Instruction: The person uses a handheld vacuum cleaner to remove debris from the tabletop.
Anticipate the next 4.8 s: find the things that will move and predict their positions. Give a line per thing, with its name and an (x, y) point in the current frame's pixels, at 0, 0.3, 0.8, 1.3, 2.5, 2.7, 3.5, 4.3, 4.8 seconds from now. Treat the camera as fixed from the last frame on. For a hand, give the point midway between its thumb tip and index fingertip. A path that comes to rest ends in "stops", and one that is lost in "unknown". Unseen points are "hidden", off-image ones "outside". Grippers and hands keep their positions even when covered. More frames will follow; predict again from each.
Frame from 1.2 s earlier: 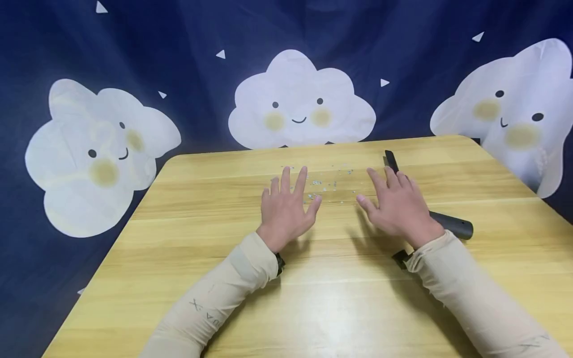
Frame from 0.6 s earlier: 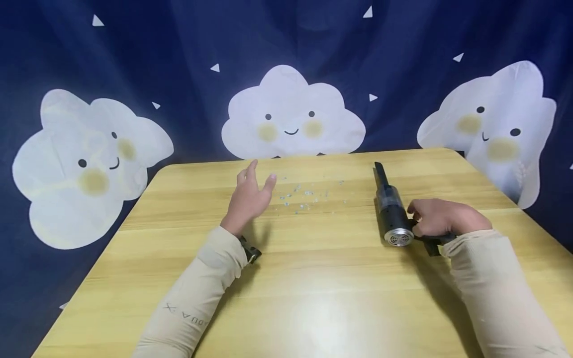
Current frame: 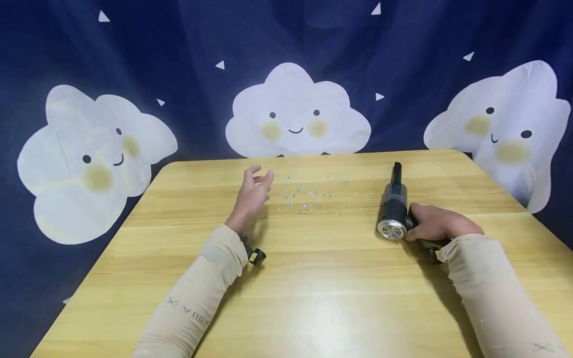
black handheld vacuum cleaner: (394, 208) (390, 202) (392, 182) (398, 156) (396, 151) (393, 152) (371, 162) (363, 168) (356, 172)
left hand: (264, 167) (266, 177) (268, 192) (255, 196) (258, 197) stops
right hand: (407, 233) (402, 224) (399, 200) (398, 173) (386, 172) (382, 172) (367, 182) (360, 189) (356, 194)

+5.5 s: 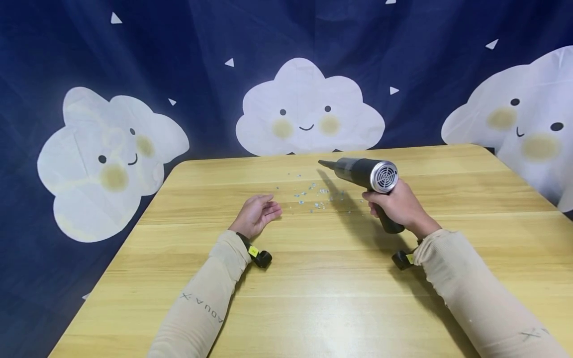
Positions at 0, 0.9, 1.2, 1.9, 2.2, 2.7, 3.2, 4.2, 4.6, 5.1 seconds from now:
black handheld vacuum cleaner: (365, 173) (362, 177) (360, 178) (357, 179) (356, 179) (355, 173) (362, 152) (357, 150) (352, 155) (346, 159)
left hand: (271, 197) (271, 197) (271, 197) (271, 197) (271, 197) (272, 197) (276, 203) (273, 194) (281, 200) (275, 229)
right hand: (365, 196) (361, 200) (360, 203) (357, 200) (355, 201) (354, 194) (361, 171) (358, 172) (357, 179) (352, 184)

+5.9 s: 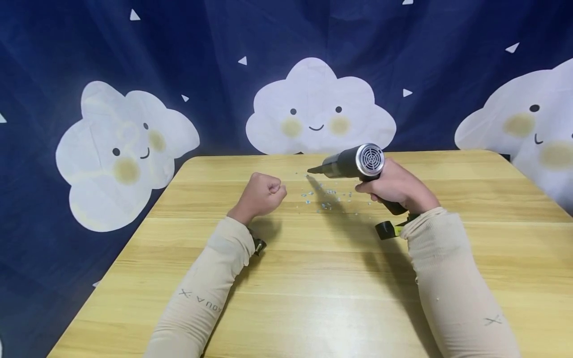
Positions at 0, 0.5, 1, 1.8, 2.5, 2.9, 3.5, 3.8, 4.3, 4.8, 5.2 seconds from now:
black handheld vacuum cleaner: (351, 163) (350, 163) (348, 164) (347, 165) (345, 165) (343, 164) (339, 165) (338, 166) (336, 167) (334, 168) (341, 160)
left hand: (271, 190) (269, 190) (267, 188) (286, 202) stops
right hand: (357, 187) (357, 188) (355, 188) (353, 190) (351, 189) (350, 189) (346, 190) (344, 190) (341, 188) (339, 189) (337, 175)

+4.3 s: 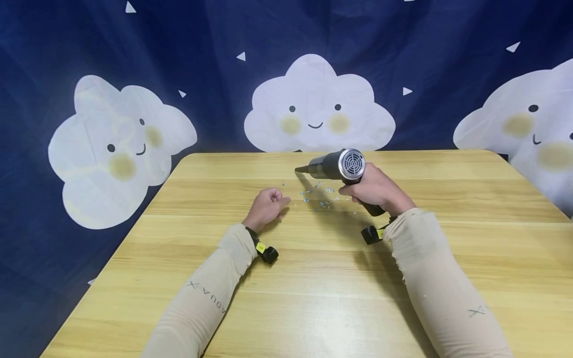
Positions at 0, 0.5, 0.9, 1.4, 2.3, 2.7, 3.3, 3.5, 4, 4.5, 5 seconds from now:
black handheld vacuum cleaner: (335, 166) (334, 166) (340, 159) (348, 155) (335, 162) (333, 163) (335, 162) (337, 161) (343, 159) stops
left hand: (285, 203) (284, 203) (284, 202) (279, 198) (267, 192) stops
right hand: (340, 187) (338, 188) (337, 174) (346, 163) (333, 171) (331, 172) (332, 171) (335, 171) (342, 171) stops

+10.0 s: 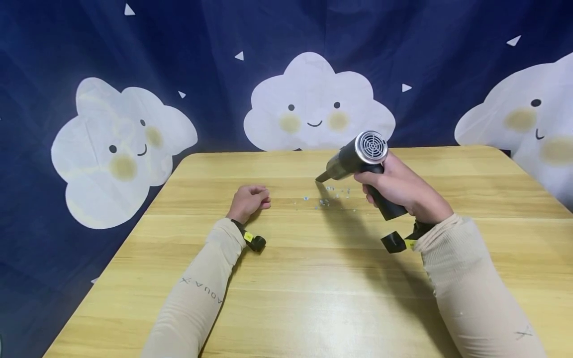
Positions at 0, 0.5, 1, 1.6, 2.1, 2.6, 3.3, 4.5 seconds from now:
black handheld vacuum cleaner: (355, 158) (358, 157) (360, 156) (365, 154) (366, 154) (367, 155) (369, 154) (379, 149)
right hand: (350, 166) (352, 166) (355, 164) (360, 164) (362, 163) (363, 165) (365, 165) (376, 156)

